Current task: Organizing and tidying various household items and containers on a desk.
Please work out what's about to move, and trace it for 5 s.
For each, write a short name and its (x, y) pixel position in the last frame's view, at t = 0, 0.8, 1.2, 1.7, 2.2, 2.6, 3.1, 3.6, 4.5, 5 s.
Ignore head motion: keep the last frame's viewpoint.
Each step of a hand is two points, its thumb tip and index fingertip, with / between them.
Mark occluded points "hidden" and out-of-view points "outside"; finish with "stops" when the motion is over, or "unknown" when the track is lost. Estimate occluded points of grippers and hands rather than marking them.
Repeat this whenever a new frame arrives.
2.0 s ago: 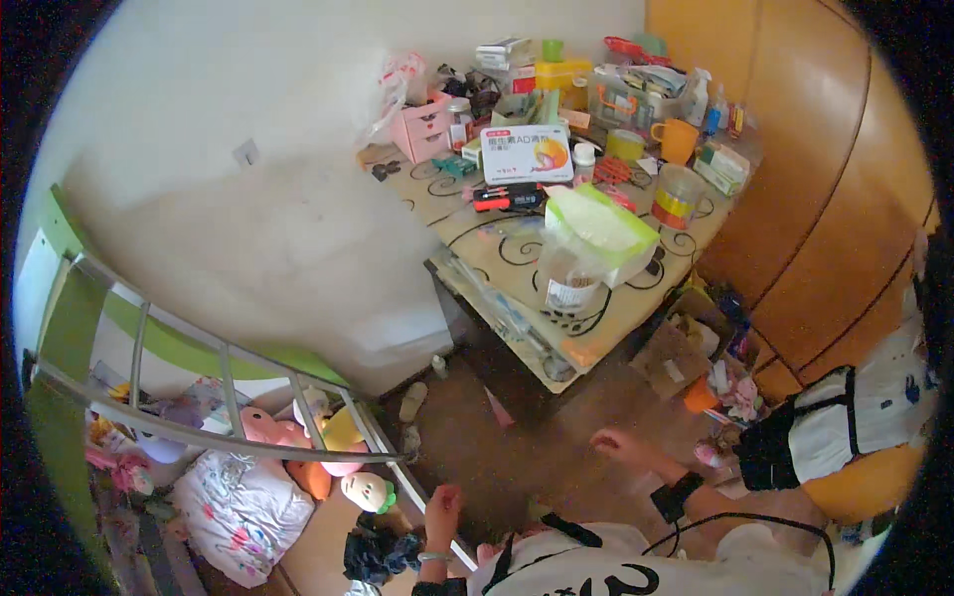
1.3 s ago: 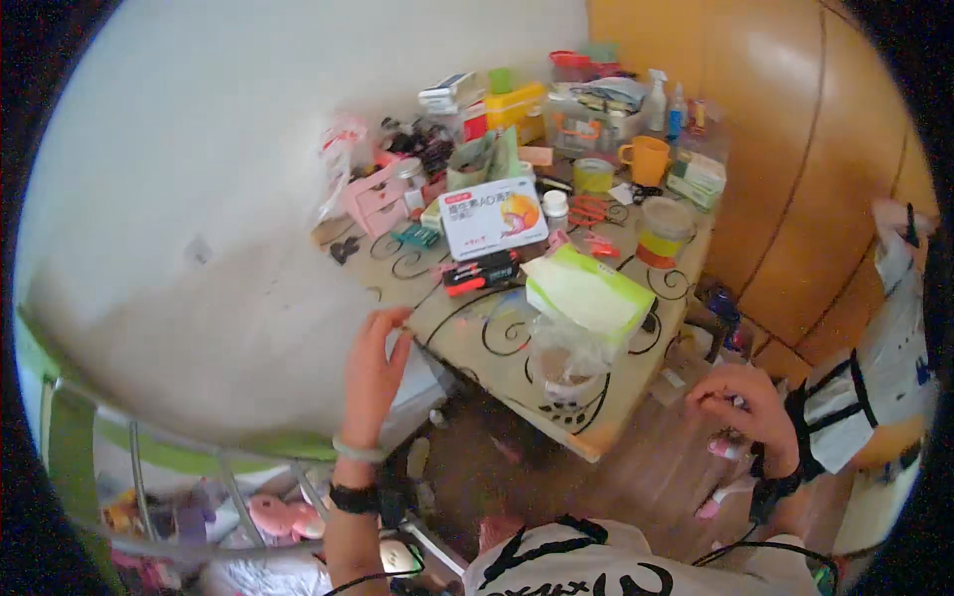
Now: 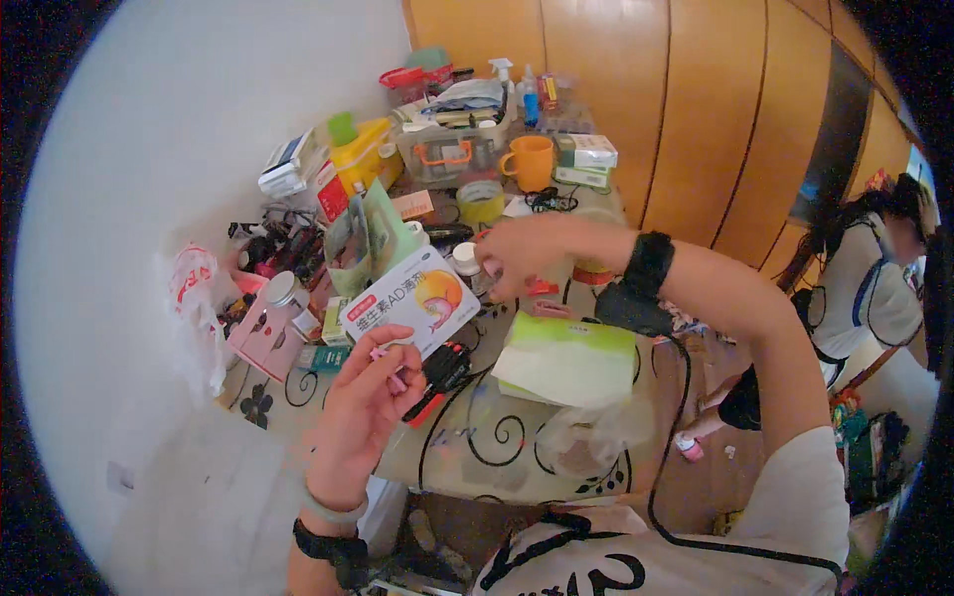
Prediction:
white vitamin AD tin box: (410, 310) (410, 310) (410, 310) (410, 310) (410, 310) (410, 310) (410, 310) (415, 314) (328, 397) (335, 404)
bunch of pink clips: (391, 372) (417, 331) (409, 353) (423, 372) (404, 344) (353, 358) (298, 394) (296, 459) (342, 509) (339, 502)
left hand: (385, 345)/(404, 333) (386, 298)/(411, 304) (375, 307)/(404, 340) (410, 327)/(428, 320) (358, 304)/(407, 302) (303, 316)/(331, 308) (257, 359)/(274, 339) (264, 433)/(276, 425) (322, 481)/(309, 450) (324, 481)/(308, 457)
right hand: (502, 311)/(498, 280) (507, 277)/(506, 271) (514, 272)/(511, 262) (537, 321)/(528, 304) (388, 317)/(381, 314) (352, 322)/(300, 305) (361, 310)/(315, 277) (425, 308)/(377, 284) (312, 388)/(295, 362) (306, 384)/(319, 371)

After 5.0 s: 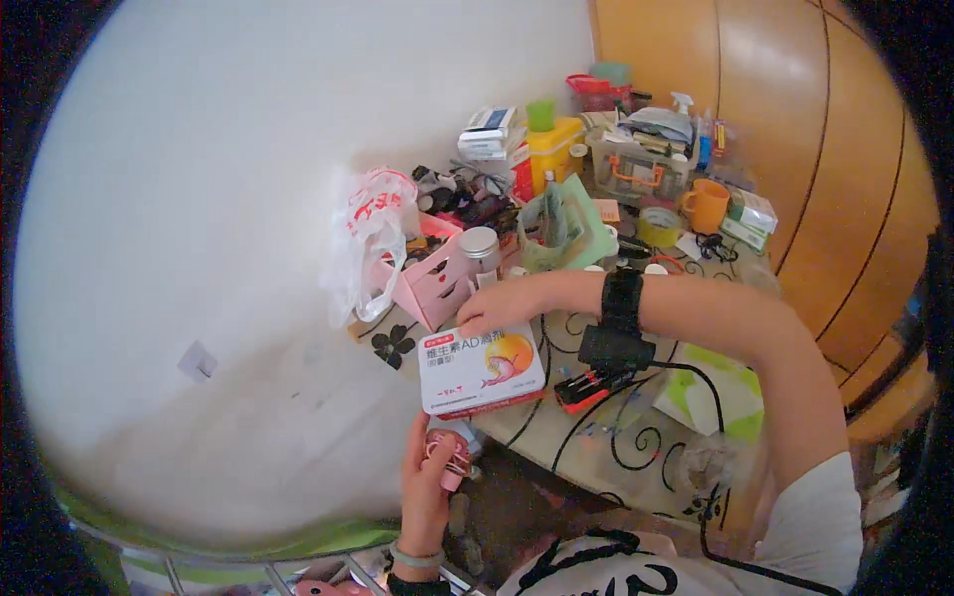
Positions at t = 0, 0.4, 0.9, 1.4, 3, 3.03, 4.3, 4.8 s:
white vitamin AD tin box: (480, 368) (491, 361) (504, 355) stops
bunch of pink clips: (449, 462) (456, 446) (445, 448) (427, 467) (430, 467) (428, 468) (519, 364) (507, 354)
light green desk organizer: (563, 228) (563, 228) (566, 228) (559, 232) (545, 234) stops
gray plastic clip: hidden hidden hidden hidden (573, 269) (573, 269) (511, 296) (513, 293)
left hand: (447, 437)/(431, 409) (454, 423)/(434, 396) (449, 428)/(428, 397) (429, 446)/(421, 419) (423, 444)/(422, 426) (422, 443)/(421, 426) (466, 297)/(506, 281) (469, 297)/(521, 277)
right hand: (460, 340)/(470, 333) (476, 338)/(482, 324) (594, 207)/(591, 201) (582, 202)/(591, 193) (583, 252)/(585, 237) (590, 264)/(590, 248) (577, 338)/(524, 273) (671, 357)/(622, 270)

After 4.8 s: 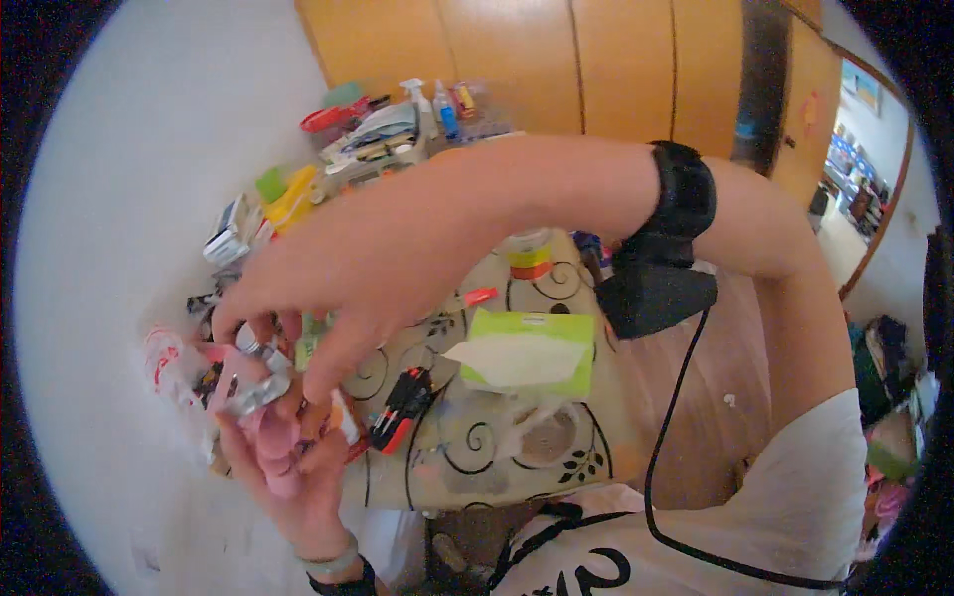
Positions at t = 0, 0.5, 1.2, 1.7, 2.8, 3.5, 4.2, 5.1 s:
bunch of pink clips: (277, 450) (340, 511) (396, 548) (654, 541) (689, 476) (673, 471) (619, 444) (655, 419)
gray plastic clip: (261, 393) (325, 481) (384, 526) (655, 518) hidden (669, 459) (612, 433) (636, 412)
clear jar with yellow-orange label: (528, 253) (528, 253) (593, 249) (736, 358) (740, 458) (726, 430) (649, 297) (516, 218)
left hand: (220, 424)/(252, 381) (306, 495)/(330, 450) (370, 536)/(390, 503) (675, 530)/(676, 528) (704, 466)/(698, 457) (676, 451)/(679, 450) (615, 422)/(613, 417) (642, 405)/(630, 398)
right hand: (316, 422)/(267, 354) (551, 240)/(538, 205) (607, 292)/(613, 207) (757, 391)/(762, 308) (753, 464)/(759, 436) (738, 442)/(740, 401) (660, 319)/(660, 261) (526, 224)/(502, 172)

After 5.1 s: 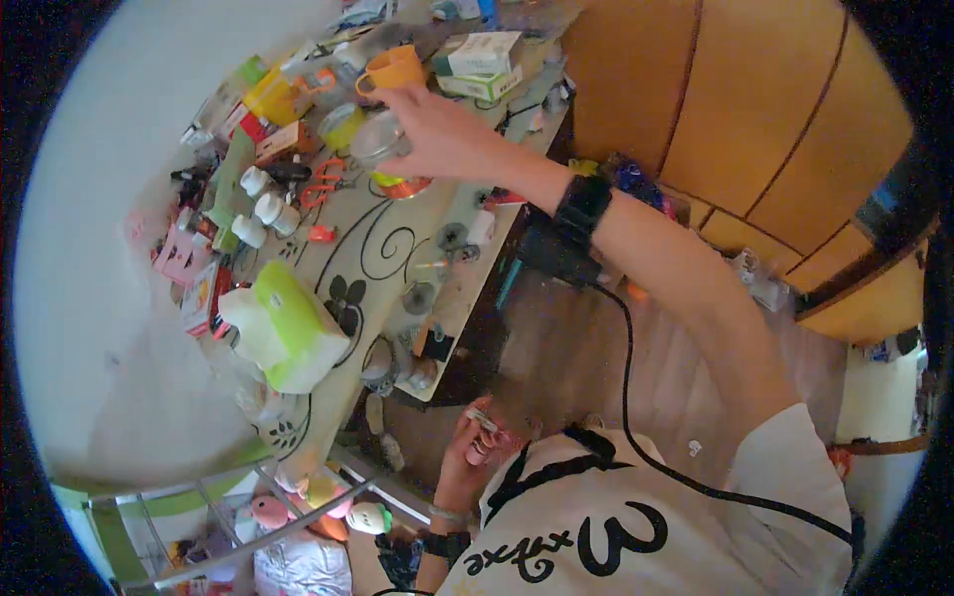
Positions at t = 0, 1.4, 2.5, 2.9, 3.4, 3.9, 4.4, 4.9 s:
bunch of pink clips: (483, 444) (555, 452) (594, 458) (561, 466) (483, 497) (476, 482) (467, 477) (468, 446)
gray plastic clip: (481, 420) (555, 431) (607, 441) (566, 454) (484, 487) (476, 473) (468, 470) (472, 435)
brown paper bag: (434, 331) (434, 331) (434, 331) (434, 331) (434, 331) (424, 322) (427, 303) (502, 310)
left hand: (476, 422)/(485, 403) (550, 431)/(550, 419) (598, 438)/(605, 440) (568, 451)/(568, 446) (470, 478)/(486, 472) (461, 465)/(476, 463) (457, 462)/(469, 457) (469, 436)/(471, 427)
right hand: (386, 168)/(384, 95) (786, 424)/(809, 439) (619, 458)/(603, 431) (569, 420)/(557, 401) (423, 304)/(415, 293) (430, 344)/(420, 324) (428, 333)/(425, 323) (526, 323)/(524, 319)

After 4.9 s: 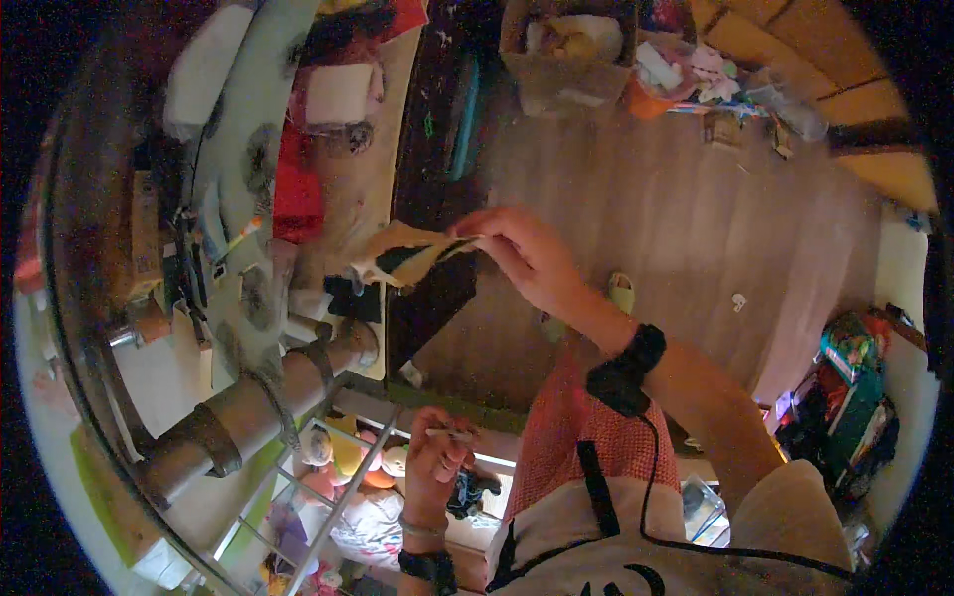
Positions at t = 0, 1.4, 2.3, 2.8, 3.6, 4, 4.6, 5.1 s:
bunch of pink clips: (449, 454) (485, 406) (438, 427) (426, 450) (568, 383) (638, 342) (687, 254) (754, 277)
gray plastic clip: (450, 435) hidden (433, 412) (421, 432) hidden hidden hidden hidden
brown paper bag: (410, 253) (532, 358) (336, 299) (326, 302) (315, 285) stops
left hand: (446, 440)/(446, 420) (497, 399)/(513, 377) (436, 411)/(422, 387) (413, 436)/(409, 412) (525, 359)/(558, 348) (642, 326)/(650, 313) (683, 206)/(706, 215) (811, 223)/(821, 244)
right hand: (478, 240)/(471, 235) (574, 332)/(569, 318) (428, 308)/(393, 293) (361, 325)/(334, 307) (564, 391)/(554, 353) (668, 354)/(672, 304) (773, 332)/(778, 304) (758, 390)/(763, 378)

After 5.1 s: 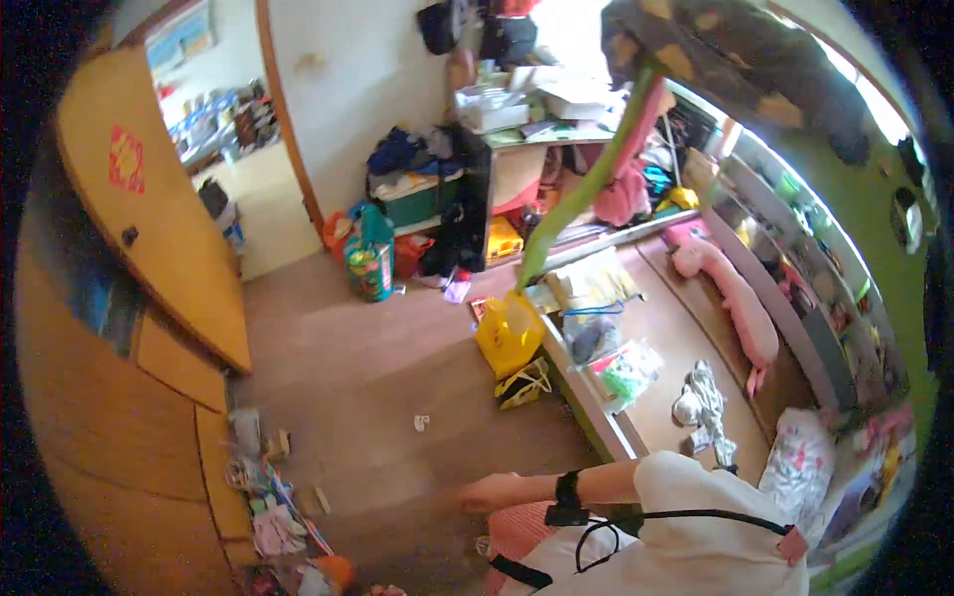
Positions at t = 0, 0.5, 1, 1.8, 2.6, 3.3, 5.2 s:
bunch of pink clips: outside (403, 586) (478, 516) (534, 448) (374, 426) (372, 528) (262, 467)
left hand: outside (380, 572)/(388, 564) (459, 497)/(469, 496) (511, 434)/(522, 434) (354, 415)/(365, 413) (356, 534)/(352, 525) (260, 473)/(263, 470)
right hand: (471, 511)/(461, 505) (605, 491)/(606, 497) (647, 480)/(646, 483) (724, 337)/(712, 337) (564, 272)/(541, 280) (329, 238)/(320, 258) (241, 416)/(238, 416)

